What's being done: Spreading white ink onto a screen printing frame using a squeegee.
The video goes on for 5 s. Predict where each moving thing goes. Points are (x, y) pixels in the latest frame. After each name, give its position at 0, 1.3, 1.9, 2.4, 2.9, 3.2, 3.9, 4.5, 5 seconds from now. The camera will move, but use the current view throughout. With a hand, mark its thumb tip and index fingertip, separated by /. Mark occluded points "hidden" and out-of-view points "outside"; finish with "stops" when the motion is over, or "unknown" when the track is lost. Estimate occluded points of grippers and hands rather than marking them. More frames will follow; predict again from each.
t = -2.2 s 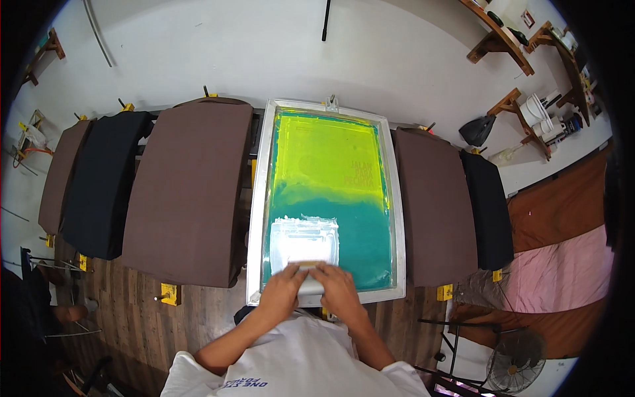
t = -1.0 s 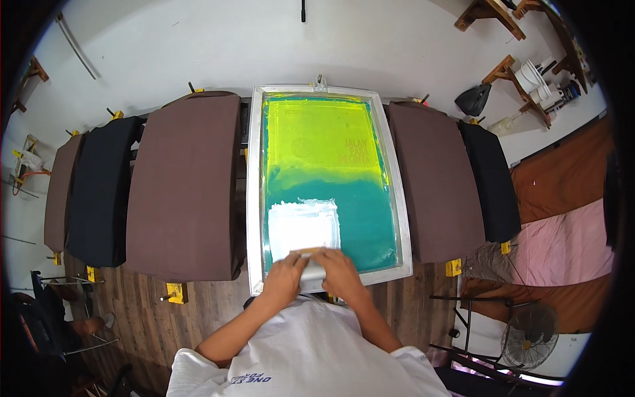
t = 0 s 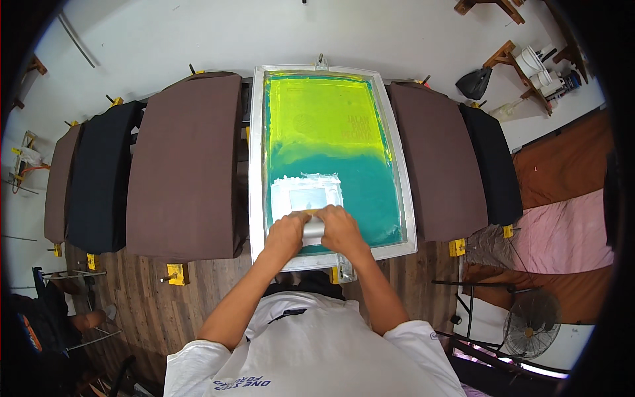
squeegee with silver metal handle: (314, 226) (308, 193) (311, 207) (316, 241) (317, 245) (319, 244) (319, 238) (315, 243) (313, 246)
left hand: (294, 233)/(307, 218) (291, 201)/(301, 190) (291, 213)/(303, 198) (296, 250)/(307, 234) (302, 250)/(308, 240) (299, 250)/(309, 236) (301, 246)/(308, 233) (295, 255)/(303, 235) (304, 261)/(304, 238)
right hand: (328, 233)/(318, 217) (325, 199)/(313, 189) (324, 212)/(315, 198) (330, 250)/(320, 232) (329, 256)/(320, 236) (335, 263)/(343, 234) (353, 266)/(354, 270) (345, 268)/(353, 273) (346, 268)/(351, 273)

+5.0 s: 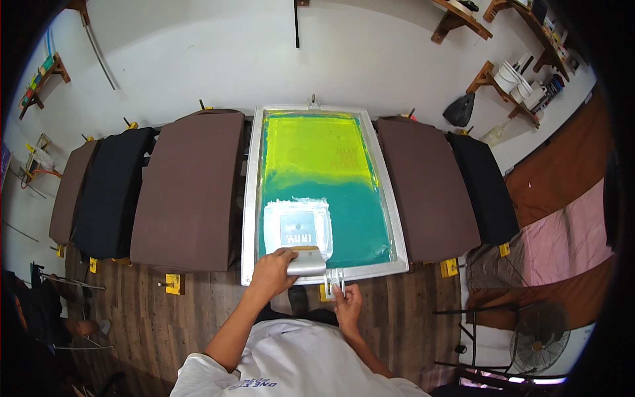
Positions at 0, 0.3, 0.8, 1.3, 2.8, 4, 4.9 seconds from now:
squeegee with silver metal handle: (303, 262) (305, 260) (307, 261) (303, 263) (305, 237) (296, 228) (305, 266)
left hand: (294, 276)/(294, 255) (293, 272)/(295, 253) (293, 272)/(295, 254) (286, 276)/(294, 256) (289, 244)/(299, 230) (284, 236)/(296, 220) (290, 278)/(300, 258)
right hand: (336, 286)/(341, 293) (339, 285)/(342, 292) (341, 285)/(343, 293) (336, 291)/(341, 297) (320, 242)/(309, 230) (312, 230)/(304, 221) (321, 276)/(308, 260)

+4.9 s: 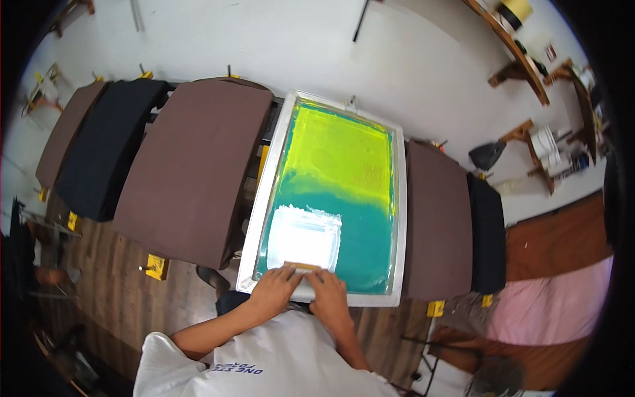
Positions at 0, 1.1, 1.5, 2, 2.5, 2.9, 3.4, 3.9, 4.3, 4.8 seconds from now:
squeegee with silver metal handle: (303, 282) (305, 261) (306, 251) (303, 261) (304, 252) (301, 257) (300, 260) (303, 271) (300, 281) (298, 284)
left hand: (285, 291)/(300, 272) (286, 268)/(301, 251) (288, 254)/(302, 240) (282, 273)/(301, 250) (284, 265)/(302, 244) (281, 270)/(299, 248) (279, 278)/(297, 254) (282, 286)/(300, 265) (280, 294)/(297, 272) (277, 299)/(295, 276)
right hand: (316, 295)/(307, 276) (319, 273)/(310, 252) (322, 259)/(312, 241) (317, 274)/(308, 253) (316, 270)/(309, 247) (311, 273)/(306, 251) (311, 276)/(305, 255) (317, 287)/(307, 265) (315, 295)/(305, 273) (311, 299)/(303, 275)

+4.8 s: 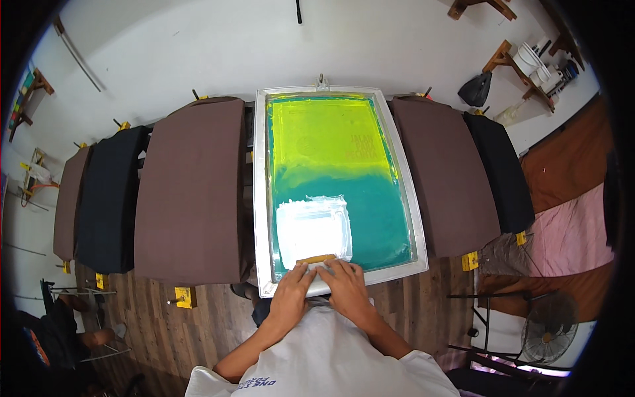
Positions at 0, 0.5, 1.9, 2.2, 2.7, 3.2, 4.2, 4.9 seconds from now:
squeegee with silver metal handle: (317, 276) (319, 276) (320, 278) (317, 225) (323, 269) (317, 250) (320, 255) (316, 238)
left hand: (301, 296)/(313, 269) (300, 293)/(313, 267) (304, 296)/(314, 269) (300, 232)/(310, 219) (305, 281)/(315, 261) (298, 261)/(309, 244) (301, 267)/(312, 247) (299, 250)/(310, 229)
right hand: (335, 288)/(320, 266) (333, 286)/(320, 267) (338, 288)/(322, 270) (334, 230)/(319, 217) (339, 276)/(324, 259) (333, 260)/(320, 241) (339, 262)/(323, 246) (335, 249)/(320, 232)

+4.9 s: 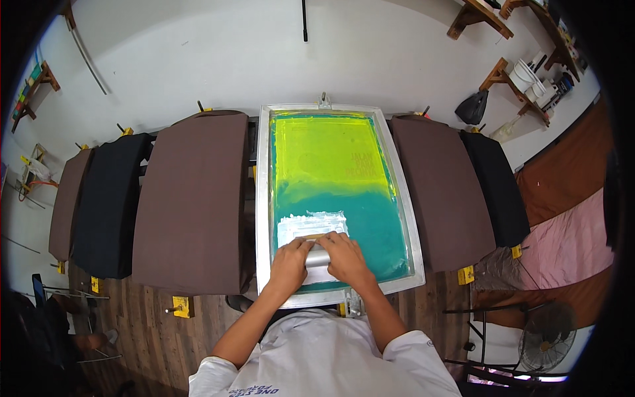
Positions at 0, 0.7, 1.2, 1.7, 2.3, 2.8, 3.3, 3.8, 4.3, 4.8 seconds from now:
squeegee with silver metal handle: (316, 253) (329, 241) (329, 276) (315, 281) (320, 278) (315, 253) (319, 257) (319, 291) (319, 267) (314, 261)
left hand: (300, 264)/(311, 243) (310, 244)/(322, 232) (309, 284)/(323, 268) (296, 292)/(306, 275) (302, 292)/(315, 271) (297, 262)/(309, 246) (300, 271)/(313, 248) (304, 306)/(315, 283) (300, 279)/(314, 255) (299, 283)/(311, 257)
right hand: (335, 263)/(321, 247) (343, 245)/(331, 233) (347, 283)/(332, 266) (331, 289)/(318, 272) (336, 291)/(324, 272) (333, 260)/(318, 243) (336, 268)/(323, 251) (337, 301)/(323, 284) (337, 274)/(321, 255) (330, 276)/(317, 254)

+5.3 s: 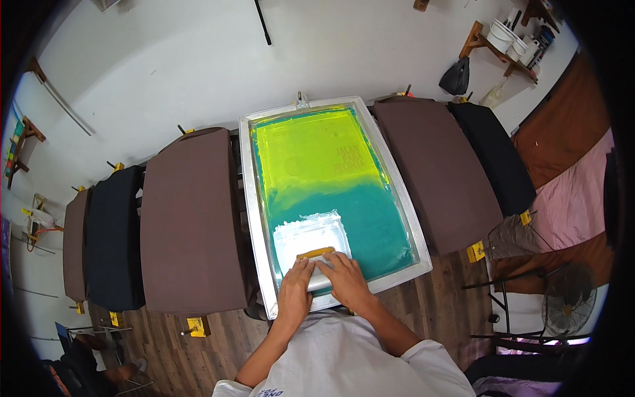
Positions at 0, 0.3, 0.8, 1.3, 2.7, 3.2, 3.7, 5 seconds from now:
squeegee with silver metal handle: (317, 269) (317, 272) (320, 278) (322, 286) (320, 278) (312, 249) (324, 284) (318, 274)
left hand: (303, 291)/(311, 263) (302, 295)/(310, 266) (306, 301)/(312, 272) (307, 307)/(314, 278) (304, 294)/(311, 269) (295, 258)/(304, 237) (307, 294)/(316, 275) (303, 282)/(313, 267)
right hand: (335, 282)/(318, 261) (336, 284)/(319, 264) (341, 288)/(322, 269) (342, 295)/(322, 278) (338, 287)/(320, 272) (331, 250)/(312, 238) (343, 285)/(323, 272) (334, 276)/(323, 264)

